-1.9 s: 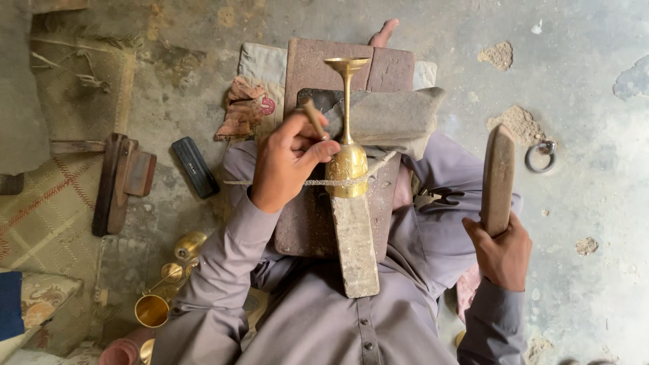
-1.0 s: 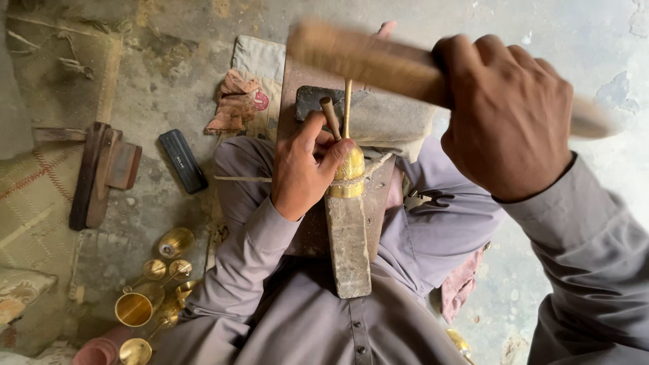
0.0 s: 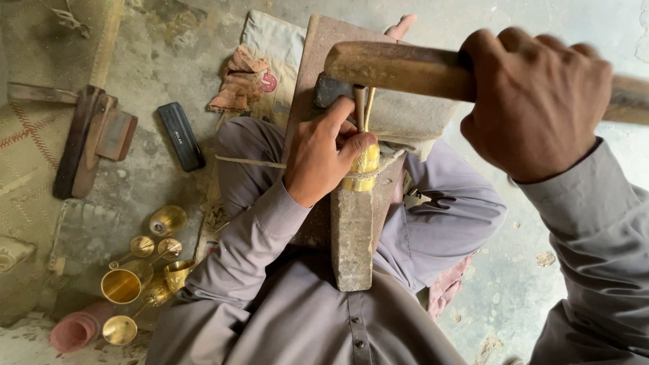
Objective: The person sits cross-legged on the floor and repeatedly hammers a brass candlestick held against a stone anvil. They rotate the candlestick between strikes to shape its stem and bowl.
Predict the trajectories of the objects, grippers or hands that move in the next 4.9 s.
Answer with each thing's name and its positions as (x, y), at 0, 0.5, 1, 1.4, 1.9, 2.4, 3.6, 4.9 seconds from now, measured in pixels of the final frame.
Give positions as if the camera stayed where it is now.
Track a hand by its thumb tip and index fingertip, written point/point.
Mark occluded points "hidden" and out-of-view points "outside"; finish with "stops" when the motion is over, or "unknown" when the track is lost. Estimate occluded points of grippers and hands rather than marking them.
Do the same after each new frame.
wooden mallet stick: (487, 81) (453, 58) (482, 90) (487, 52) (485, 86) (475, 77) (482, 92) (469, 103)
small metal chisel: (360, 109) (357, 108) (361, 117) (362, 110) (364, 117) (363, 114) (357, 114) (372, 125)
left hand: (379, 135)/(354, 117) (379, 135)/(359, 111) (379, 141)/(360, 118) (379, 136)/(361, 112) (381, 140)/(363, 114) (380, 138)/(362, 114) (379, 136)/(363, 123) (388, 145)/(371, 131)
right hand: (487, 75)/(484, 65) (488, 75)/(481, 60) (494, 81)/(486, 66) (498, 78)/(487, 60) (495, 84)/(486, 70) (500, 84)/(487, 64) (514, 101)/(504, 81) (502, 112)/(497, 98)

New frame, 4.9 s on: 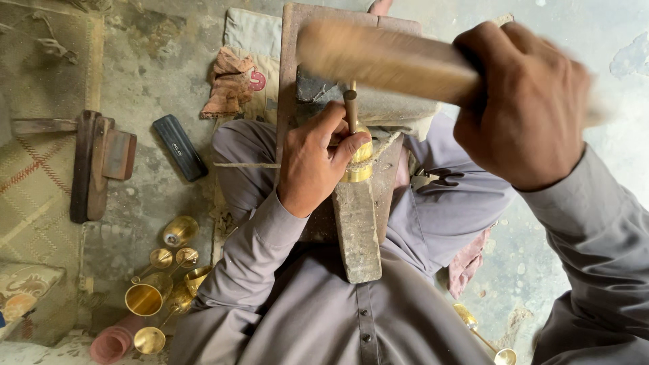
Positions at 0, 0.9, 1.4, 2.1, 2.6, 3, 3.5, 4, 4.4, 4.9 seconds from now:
wooden mallet stick: (451, 77) (458, 67) (489, 122) (500, 143) (513, 118) (497, 107) (483, 150) (487, 136) (478, 159) (483, 151)
small metal chisel: (352, 115) (354, 115) (377, 128) (375, 132) (372, 104) (380, 104) (397, 123) (395, 116) (395, 128) (401, 121)
left hand: (371, 134)/(352, 121) (371, 132)/(351, 120) (381, 149)/(378, 114) (384, 144)/(376, 119) (381, 131)/(369, 106) (383, 133)/(378, 104) (391, 143)/(394, 112) (392, 145)/(390, 113) (385, 142)/(399, 119) (394, 147)/(398, 114)
right hand: (489, 82)/(481, 68) (492, 89)/(486, 74) (503, 133)/(507, 107) (510, 154)/(513, 128) (530, 129)/(531, 100) (513, 121)/(512, 94) (493, 157)/(498, 135) (493, 159)/(497, 132) (473, 175)/(482, 156) (486, 167)/(496, 148)

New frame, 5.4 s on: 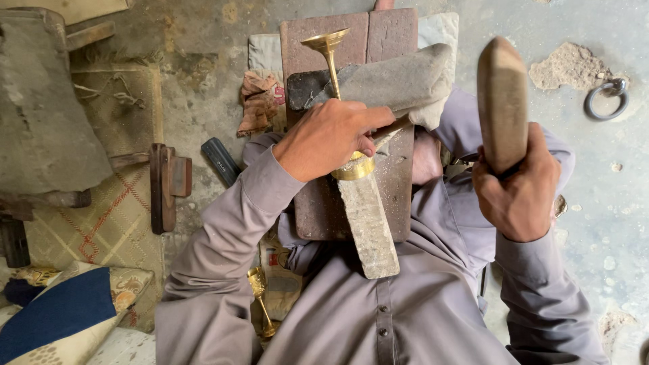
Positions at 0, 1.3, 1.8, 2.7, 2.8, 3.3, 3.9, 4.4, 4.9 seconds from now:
wooden mallet stick: (504, 137) (525, 75) (484, 72) (466, 26) (472, 21) (470, 46) (437, 34) (436, 20) (466, 26)
small metal chisel: (388, 130) (364, 110) (365, 108) (344, 105) (344, 105) (328, 108) (329, 109) (333, 105) (344, 107)
left hand: (377, 143)/(382, 120) (372, 138)/(361, 104) (374, 137)/(360, 105) (360, 132)/(341, 110) (361, 131)/(343, 110) (350, 129)/(337, 112) (351, 129)/(336, 112) (353, 129)/(337, 112) (358, 137)/(341, 117)
right hand: (488, 162)/(500, 145) (521, 110)/(529, 83) (514, 95)/(510, 76) (492, 48)/(476, 14) (483, 49)/(468, 11) (494, 45)/(482, 27) (452, 34)/(436, 18) (474, 30)/(449, 13) (500, 45)/(470, 21)

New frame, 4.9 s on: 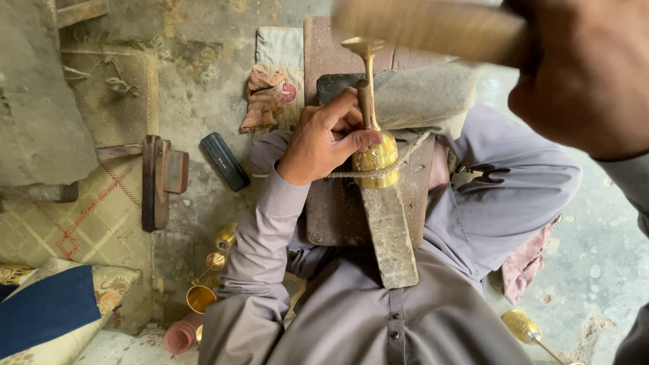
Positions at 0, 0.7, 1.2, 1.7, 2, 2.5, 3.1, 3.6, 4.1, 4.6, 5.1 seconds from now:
wooden mallet stick: (502, 36) (501, 58) (513, 49) (492, 60) (483, 42) (469, 66) (482, 49) (501, 114) (512, 199) (556, 119) (474, 70)
small metal chisel: (366, 106) (368, 112) (350, 102) (366, 115) (367, 116) (370, 117) (372, 117) (341, 109) (325, 130) (333, 136) (338, 137)
left hand: (379, 138)/(361, 117) (381, 138)/(365, 118) (370, 130)/(360, 108) (381, 142)/(369, 124) (381, 142)/(371, 123) (381, 146)/(374, 122) (381, 149)/(380, 121) (361, 127)/(351, 117) (346, 133)/(324, 124) (359, 132)/(337, 132) (355, 135)/(336, 135)
right hand: (532, 57)/(507, 31) (524, 59)/(500, 27) (546, 66)/(524, 24) (508, 66)/(489, 34) (492, 73)/(473, 39) (471, 78)/(469, 41) (486, 79)/(477, 47) (523, 125)/(521, 97) (497, 222)/(515, 205) (560, 148)/(575, 110) (479, 68)/(452, 40)

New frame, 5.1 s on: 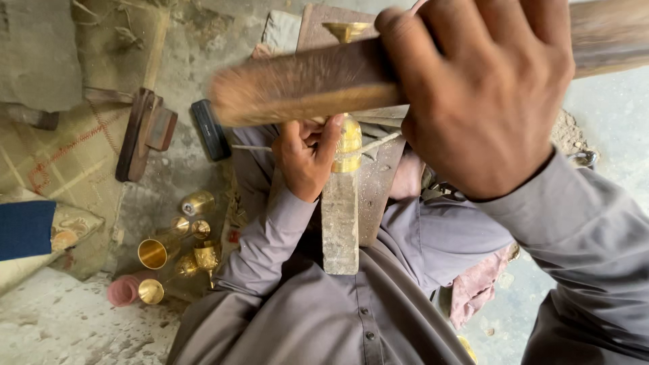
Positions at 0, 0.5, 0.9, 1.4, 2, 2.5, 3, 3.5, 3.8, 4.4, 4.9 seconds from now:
wooden mallet stick: (436, 63) (416, 60) (477, 61) (489, 143) (475, 205) (504, 193) (498, 195) (488, 201) (511, 198) (478, 129) (501, 104)
small metal chisel: (318, 121) (321, 113) (345, 102) (400, 113) (399, 103) (403, 126) (403, 142) (398, 149) (356, 95) (330, 125) (360, 112)
left hand: (335, 122)/(318, 119) (340, 117)/(323, 117) (364, 116)/(347, 102) (394, 131)/(401, 101) (397, 129)/(411, 95) (387, 140)/(412, 112) (382, 141)/(419, 131) (376, 140)/(411, 140) (368, 109)/(368, 89) (354, 134)/(333, 119) (374, 131)/(358, 111)
right hand: (442, 63)/(417, 28) (484, 61)/(451, 33) (513, 68)/(501, 39) (491, 157)/(500, 133) (454, 222)/(472, 204) (461, 209)/(487, 193) (450, 214)/(480, 196) (446, 216)/(478, 196) (465, 211)/(500, 199) (486, 132)/(509, 95) (512, 92)/(504, 77)

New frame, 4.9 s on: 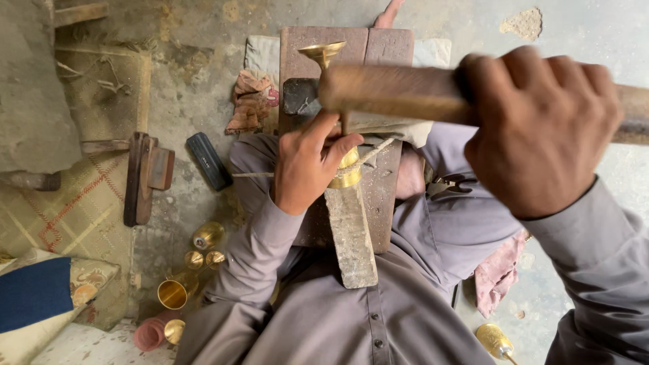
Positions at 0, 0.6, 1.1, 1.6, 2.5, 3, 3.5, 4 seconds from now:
wooden mallet stick: (482, 99) (485, 99) (516, 116) (487, 109) (478, 71) (467, 58) (473, 78) (440, 65)
small metal chisel: (344, 122) (363, 115) (383, 102) (382, 108) (340, 101) stops
left hand: (360, 139)/(343, 121) (375, 139)/(363, 109) (386, 127)/(384, 88) (382, 134)/(380, 98) (359, 117)/(337, 98) (360, 122)/(343, 96) (355, 117)/(339, 87) (358, 119)/(339, 89)
right hand: (492, 86)/(481, 72) (510, 106)/(500, 89) (521, 139)/(525, 107) (487, 132)/(485, 107) (520, 81)/(500, 57) (482, 69)/(461, 48) (453, 102)/(486, 85) (420, 97)/(430, 63)

